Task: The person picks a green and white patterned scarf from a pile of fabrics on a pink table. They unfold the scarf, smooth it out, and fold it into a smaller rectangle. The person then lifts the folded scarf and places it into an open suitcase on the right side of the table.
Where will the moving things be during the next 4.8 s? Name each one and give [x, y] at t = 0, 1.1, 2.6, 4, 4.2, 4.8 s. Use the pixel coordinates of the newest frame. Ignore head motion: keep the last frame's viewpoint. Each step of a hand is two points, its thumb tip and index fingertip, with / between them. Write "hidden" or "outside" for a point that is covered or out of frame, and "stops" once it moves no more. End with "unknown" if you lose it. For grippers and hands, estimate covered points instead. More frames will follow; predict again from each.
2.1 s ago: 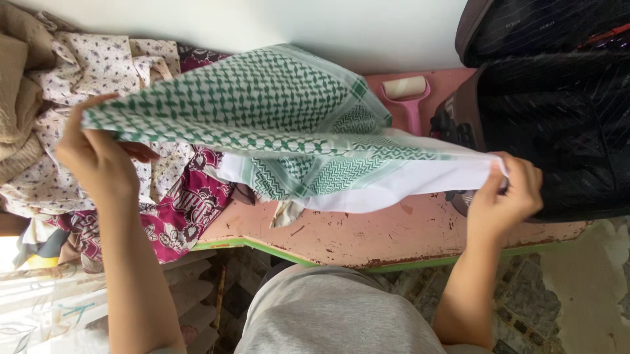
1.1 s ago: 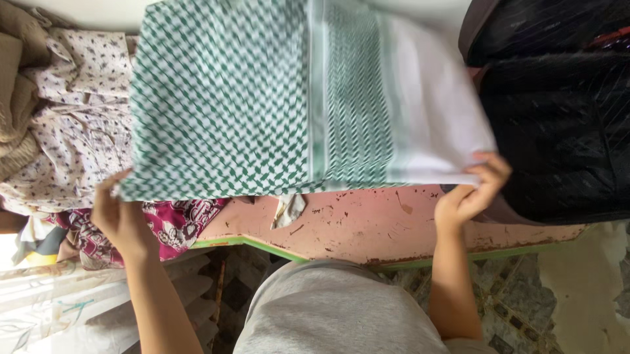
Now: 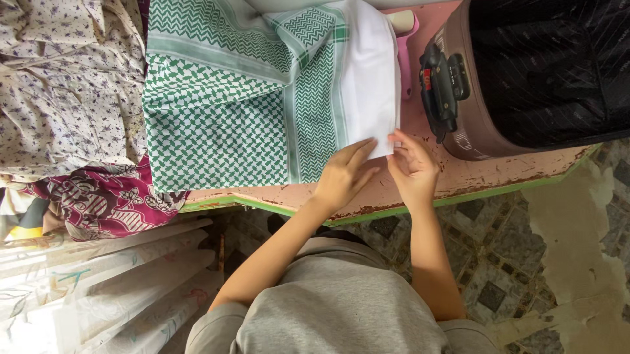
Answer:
green and white patterned scarf: [274, 98] [271, 94] [289, 97] [295, 133] stops
left hand: [370, 169]/[370, 143] [387, 146]/[395, 125] [169, 201]/[154, 184] [199, 230]/[198, 242] [197, 228]/[193, 243] [221, 213]/[200, 212]
right hand: [389, 152]/[394, 132] [402, 137]/[406, 134] [472, 110]/[472, 110] [429, 194]/[442, 186] [425, 194]/[441, 182] [392, 179]/[414, 160]

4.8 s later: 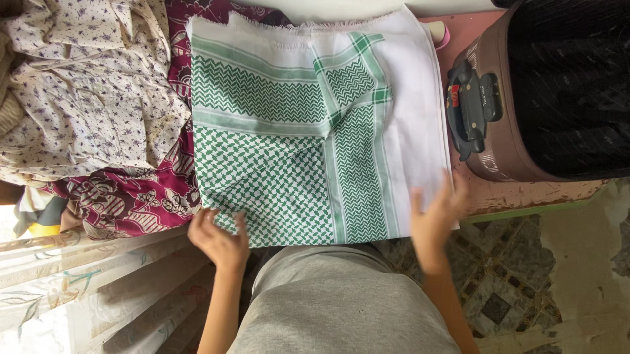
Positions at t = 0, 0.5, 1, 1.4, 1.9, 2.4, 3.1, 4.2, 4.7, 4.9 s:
green and white patterned scarf: [323, 133] [323, 133] [323, 133] [304, 125] [313, 119] [316, 126] [316, 123] [313, 129] [307, 133] [307, 134]
left hand: [240, 212]/[220, 209] [297, 184]/[291, 154] [228, 56]/[207, 33] [180, 31]/[178, 32] [216, 54]/[213, 40] [197, 115]/[196, 99] [236, 35]/[230, 26] [240, 100]/[224, 71] [191, 48]/[176, 36] [193, 54]/[181, 42]
right hand: [416, 190]/[441, 173] [367, 167]/[385, 138] [390, 53]/[416, 29] [399, 40]/[404, 31] [451, 8]/[452, 2] [445, 93]/[442, 89] [487, 42]/[482, 41] [426, 16]/[427, 14] [409, 29]/[419, 35] [402, 37]/[412, 36]

